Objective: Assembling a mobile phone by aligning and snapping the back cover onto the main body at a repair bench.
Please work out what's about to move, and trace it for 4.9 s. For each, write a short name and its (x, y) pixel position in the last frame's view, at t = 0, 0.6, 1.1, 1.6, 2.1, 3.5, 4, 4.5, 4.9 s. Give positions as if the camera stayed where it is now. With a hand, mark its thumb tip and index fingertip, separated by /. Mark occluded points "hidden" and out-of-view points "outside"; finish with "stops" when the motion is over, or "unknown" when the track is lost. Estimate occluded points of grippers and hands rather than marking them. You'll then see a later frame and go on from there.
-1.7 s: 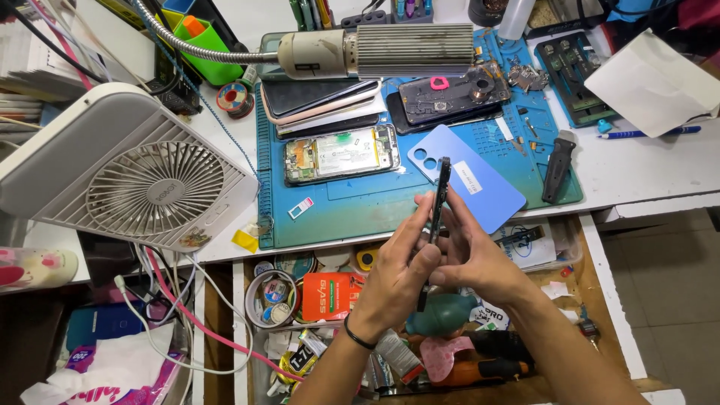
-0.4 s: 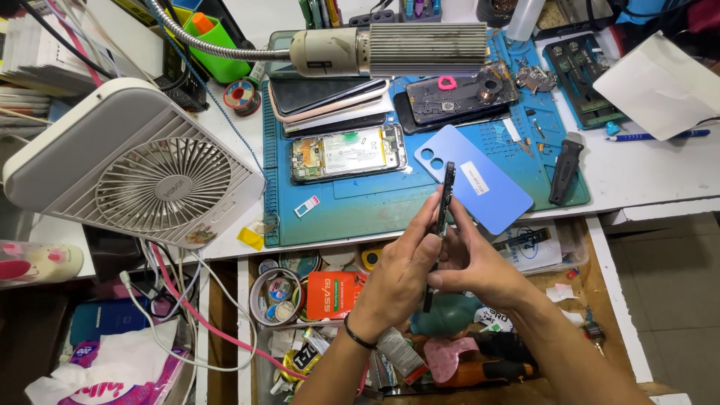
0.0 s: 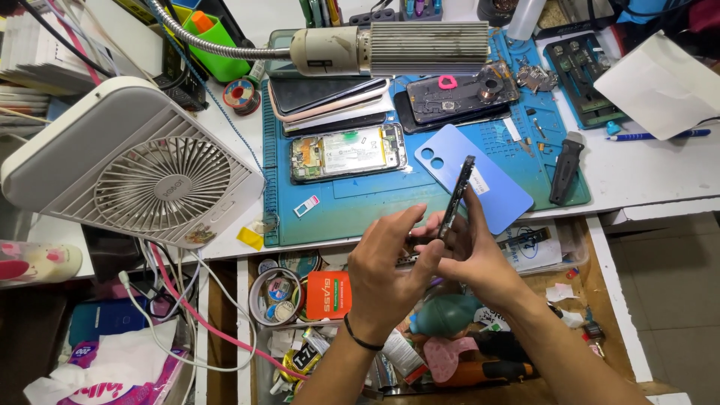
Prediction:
black phone body without back cover: (452, 211) (430, 235) (433, 232) (433, 231) (432, 231) (430, 233) (430, 233) (432, 233) (447, 215)
left hand: (442, 242)/(424, 206) (421, 231)/(420, 216) (418, 230)/(418, 222) (418, 229)/(418, 224) (419, 230)/(418, 225) (409, 225)/(410, 227) (411, 226)/(411, 228) (412, 224)/(414, 220) (439, 237)/(427, 231)
right hand: (422, 267)/(459, 181) (416, 297)/(438, 190) (417, 287)/(440, 183) (418, 286)/(442, 182) (420, 288)/(442, 183) (423, 287)/(440, 185) (424, 288)/(442, 186) (420, 289)/(437, 189) (421, 262)/(466, 177)

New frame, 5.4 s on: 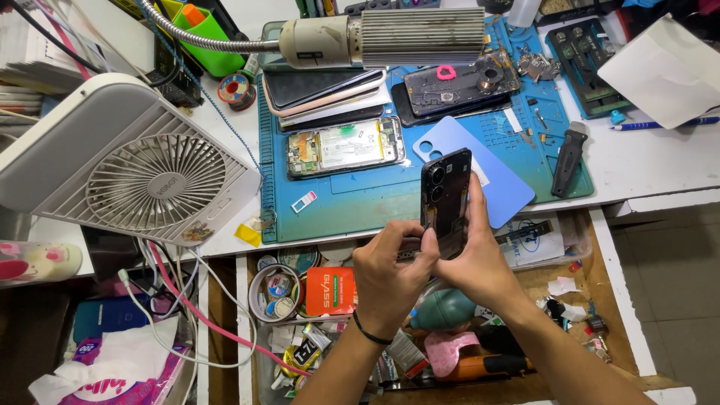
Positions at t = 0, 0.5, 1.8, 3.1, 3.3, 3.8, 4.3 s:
left hand: (431, 231)/(424, 234) (432, 230)/(418, 223) (425, 224)/(422, 212) (432, 233)/(427, 216) (430, 232)/(425, 214) (432, 232)/(424, 220) (433, 229)/(431, 219)
right hand: (421, 251)/(474, 166) (418, 252)/(473, 166) (418, 277)/(458, 174) (421, 268)/(462, 172) stops

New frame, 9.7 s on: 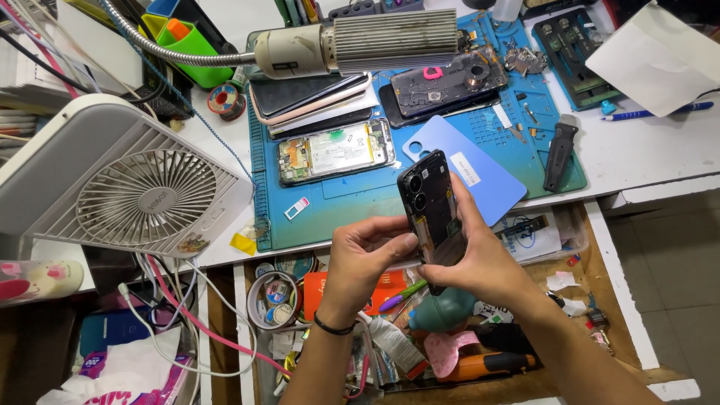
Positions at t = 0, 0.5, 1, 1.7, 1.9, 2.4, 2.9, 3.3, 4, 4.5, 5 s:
left hand: (416, 238)/(411, 217) (418, 235)/(412, 202) (410, 228)/(407, 215) (411, 233)/(413, 235) (416, 233)/(414, 228) (412, 229)/(411, 226) (411, 231)/(414, 229) stops
right hand: (415, 277)/(446, 171) (429, 272)/(436, 180) (420, 277)/(441, 176) (419, 271)/(454, 172) (418, 273)/(453, 173) (417, 266)/(458, 165) (414, 277)/(444, 176) (413, 283)/(433, 184) (419, 284)/(440, 180) stops

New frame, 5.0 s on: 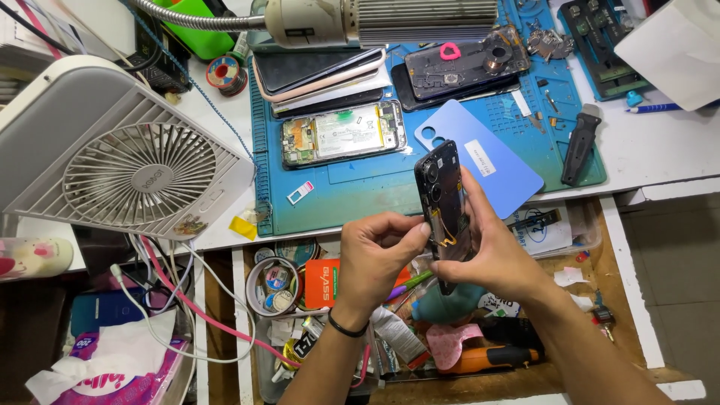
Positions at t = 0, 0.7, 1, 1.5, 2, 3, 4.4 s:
black phone body without back cover: (443, 210) (440, 212) (440, 211) (441, 210) (439, 209) (436, 213) (418, 187)
left hand: (429, 227)/(429, 218) (431, 231)/(429, 223) (430, 231)/(428, 223) (427, 227)/(427, 222) (427, 225)/(428, 221) (426, 229)/(425, 226) (446, 245)/(381, 167)
right hand: (431, 276)/(454, 168) (429, 278)/(444, 167) (431, 279)/(447, 168) (436, 275)/(451, 170) (430, 275)/(447, 168) (428, 278)/(442, 171) (474, 249)/(450, 164)

